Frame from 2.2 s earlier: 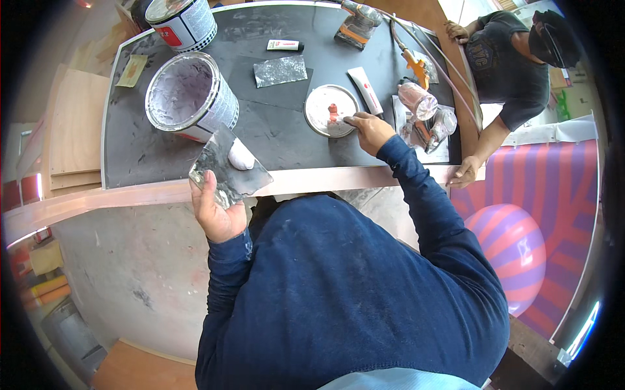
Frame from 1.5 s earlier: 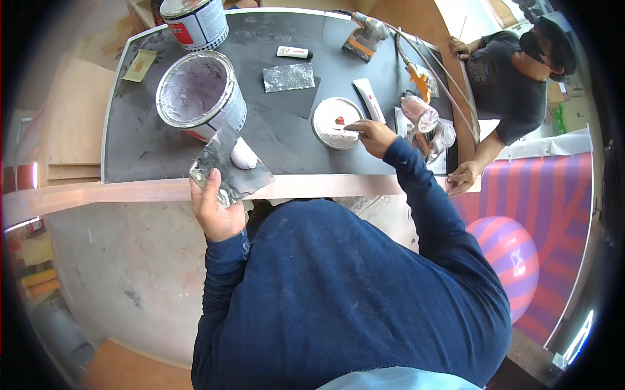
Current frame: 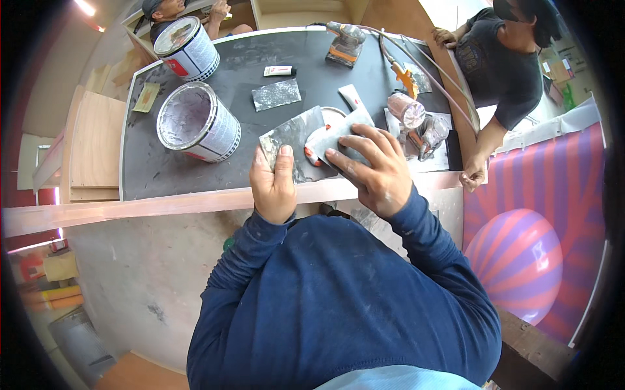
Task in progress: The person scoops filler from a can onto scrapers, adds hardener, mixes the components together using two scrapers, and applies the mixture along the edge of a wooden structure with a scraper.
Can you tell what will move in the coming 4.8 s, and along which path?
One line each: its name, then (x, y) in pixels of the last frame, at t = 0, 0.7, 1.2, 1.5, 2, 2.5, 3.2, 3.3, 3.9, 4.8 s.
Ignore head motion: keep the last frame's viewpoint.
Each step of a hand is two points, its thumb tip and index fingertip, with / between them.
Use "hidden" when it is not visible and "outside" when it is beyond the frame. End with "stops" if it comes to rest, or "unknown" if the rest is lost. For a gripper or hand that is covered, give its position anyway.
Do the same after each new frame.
flat metal scraper: (296, 146) (334, 160) (321, 185) (324, 247) (327, 232) (387, 233) (413, 248) (410, 248) (406, 257) (384, 237)
flat metal scraper: (347, 139) (380, 161) (359, 195) (393, 217) (373, 247) (442, 246) (446, 250) (435, 249) (417, 238) (435, 252)
left hand: (286, 151)/(277, 133) (318, 158)/(320, 141) (318, 199)/(299, 176) (319, 254)/(320, 234) (310, 240)/(309, 219) (373, 238)/(369, 216) (407, 249)/(408, 230) (408, 250)/(408, 228) (401, 265)/(400, 249) (373, 241)/(371, 222)
right hand: (354, 172)/(330, 154) (390, 179)/(377, 161) (371, 196)/(375, 190) (412, 227)/(406, 208) (375, 263)/(381, 246) (445, 258)/(440, 252) (446, 265)/(442, 262) (438, 265)/(434, 262) (427, 242)/(428, 235) (438, 270)/(434, 264)

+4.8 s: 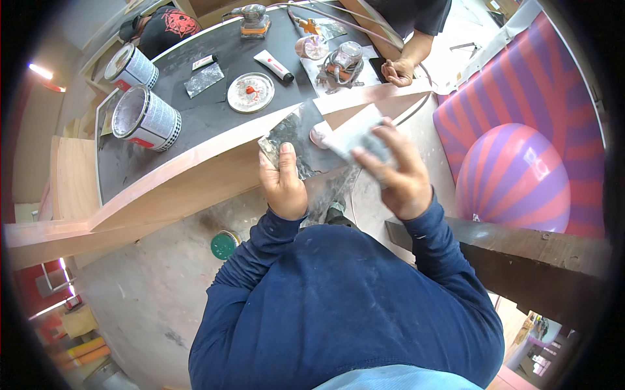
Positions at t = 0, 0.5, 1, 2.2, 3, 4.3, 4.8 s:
flat metal scraper: (298, 142) (303, 141) (302, 131) (283, 118) (301, 134) (308, 132) (320, 136)
flat metal scraper: (358, 137) (341, 141) (357, 147) (368, 142) (361, 132) (357, 150) (380, 119)
left hand: (284, 147)/(279, 132) (291, 145)/(290, 127) (288, 146)/(282, 131) (267, 119)/(270, 106) (280, 141)/(276, 126) (297, 143)/(286, 125) (306, 149)/(296, 128)
right hand: (380, 164)/(358, 147) (368, 168)/(341, 152) (372, 153)/(372, 145) (381, 150)/(378, 134) (376, 160)/(353, 141) (385, 147)/(382, 135) (397, 128)/(399, 117)

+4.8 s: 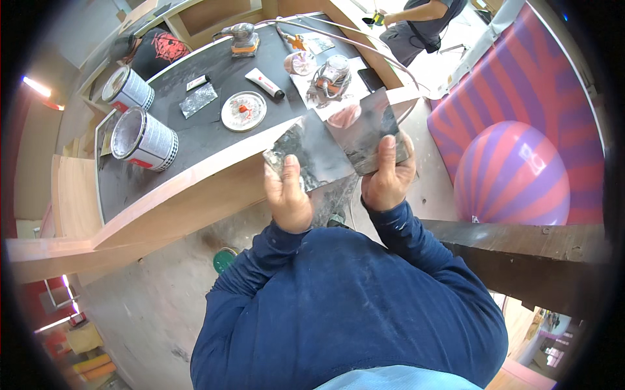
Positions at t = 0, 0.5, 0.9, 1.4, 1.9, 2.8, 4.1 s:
flat metal scraper: (309, 152) (297, 148) (306, 156) (288, 141) (335, 177) (304, 148) (309, 145)
flat metal scraper: (367, 131) (354, 139) (346, 148) (376, 139) (368, 140) (362, 144) (353, 158)
left hand: (296, 166)/(286, 146) (277, 155)/(276, 142) (291, 157)/(288, 142) (270, 154)/(265, 140) (318, 175)/(314, 161) (285, 153)/(282, 139) (307, 157)/(294, 141)
right hand: (384, 138)/(385, 127) (367, 165)/(342, 147) (375, 168)/(340, 155) (382, 162)/(374, 145) (375, 152)/(376, 139) (377, 167)/(362, 147) (369, 160)/(371, 150)

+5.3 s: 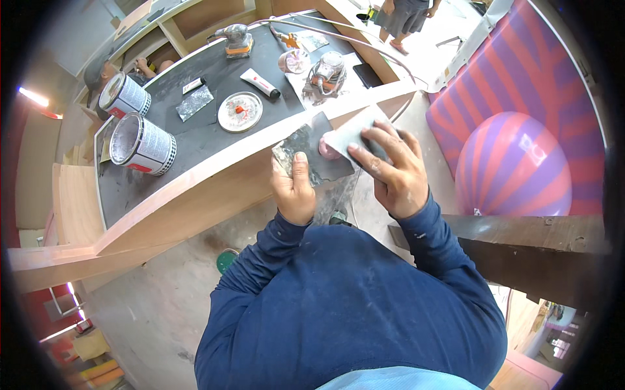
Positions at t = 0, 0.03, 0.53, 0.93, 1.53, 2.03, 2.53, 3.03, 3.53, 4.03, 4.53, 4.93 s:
flat metal scraper: (311, 150) (313, 150) (297, 148) (309, 144) (328, 146) (328, 151) (352, 148) (363, 155) (347, 151) (301, 122) (257, 105) (261, 105)
flat metal scraper: (356, 136) (356, 135) (352, 153) (351, 157) (382, 129) (368, 145) (410, 137) (401, 168) (409, 150) (362, 140) (355, 114) (353, 115)
left hand: (299, 155)/(291, 139) (301, 155)/(294, 138) (277, 153)/(272, 134) (301, 153)/(290, 137) (313, 154)/(307, 137) (319, 154)/(317, 142) (343, 153)/(338, 141) (355, 157)/(345, 145) (337, 155)/(329, 141) (292, 124)/(285, 118) (243, 105)/(239, 95) (246, 104)/(241, 96)
right hand: (375, 167)/(343, 148) (375, 165)/(344, 147) (372, 168)/(356, 151) (358, 169)/(360, 151) (394, 141)/(404, 118) (370, 163)/(369, 138) (413, 152)/(412, 132) (404, 173)/(401, 155) (416, 159)/(410, 142) (376, 158)/(357, 145) (363, 123)/(350, 114) (365, 129)/(350, 117)

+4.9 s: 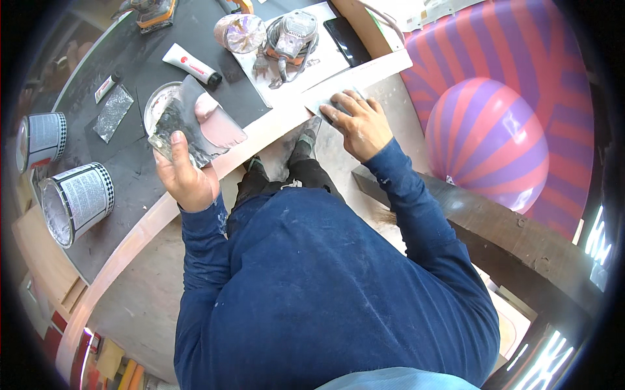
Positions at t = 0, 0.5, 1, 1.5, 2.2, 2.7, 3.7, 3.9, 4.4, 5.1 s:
flat metal scraper: (197, 122) (204, 124) (200, 121) (201, 122) (192, 126) (189, 125) (195, 123) (202, 120) (209, 121) (219, 118)
flat metal scraper: (328, 101) (327, 94) (326, 110) (320, 99) (309, 103) (320, 130) (334, 121) (344, 98) (345, 87) (340, 93)
left hand: (176, 133)/(166, 112) (185, 133)/(174, 112) (182, 128)/(170, 107) (180, 130)/(173, 106) (173, 135)/(165, 113) (170, 134)/(163, 113) (177, 132)/(168, 111) (183, 127)/(173, 106) (191, 128)/(180, 106) (201, 126)/(189, 106)
right hand: (344, 121)/(324, 106) (344, 112)/(323, 95) (343, 127)/(322, 111) (336, 117)/(318, 100) (327, 122)/(306, 106) (339, 147)/(317, 131) (348, 137)/(327, 121) (361, 114)/(342, 97) (364, 102)/(344, 86) (355, 109)/(339, 92)

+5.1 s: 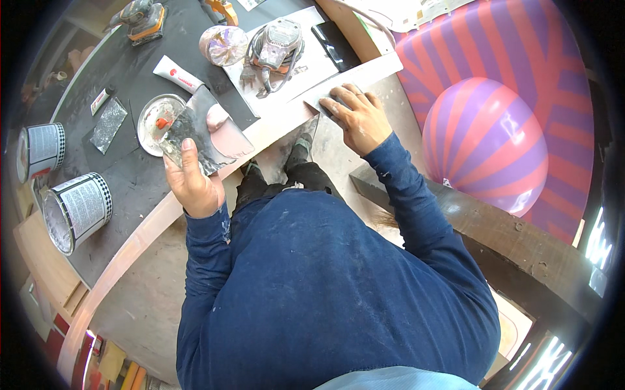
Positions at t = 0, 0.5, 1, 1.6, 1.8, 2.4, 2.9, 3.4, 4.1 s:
flat metal scraper: (204, 132) (206, 130) (213, 119) (220, 114) (224, 111) (226, 111) (234, 112) (241, 110) (266, 110)
flat metal scraper: (326, 100) (324, 97) (349, 95) (348, 83) (347, 85) (361, 80) (360, 86) (368, 78) (377, 100)
left hand: (187, 140)/(176, 120) (189, 138)/(178, 118) (195, 127)/(182, 106) (202, 121)/(187, 102) (207, 118)/(193, 97) (209, 116)/(195, 96) (217, 117)/(202, 99) (223, 115)/(211, 95) (249, 115)/(242, 93)
right hand: (342, 116)/(325, 100) (339, 111)/(322, 96) (368, 109)/(350, 94) (362, 98)/(346, 83) (360, 102)/(345, 86) (374, 94)/(360, 79) (372, 102)/(359, 87) (382, 95)/(368, 78) (392, 113)/(377, 100)

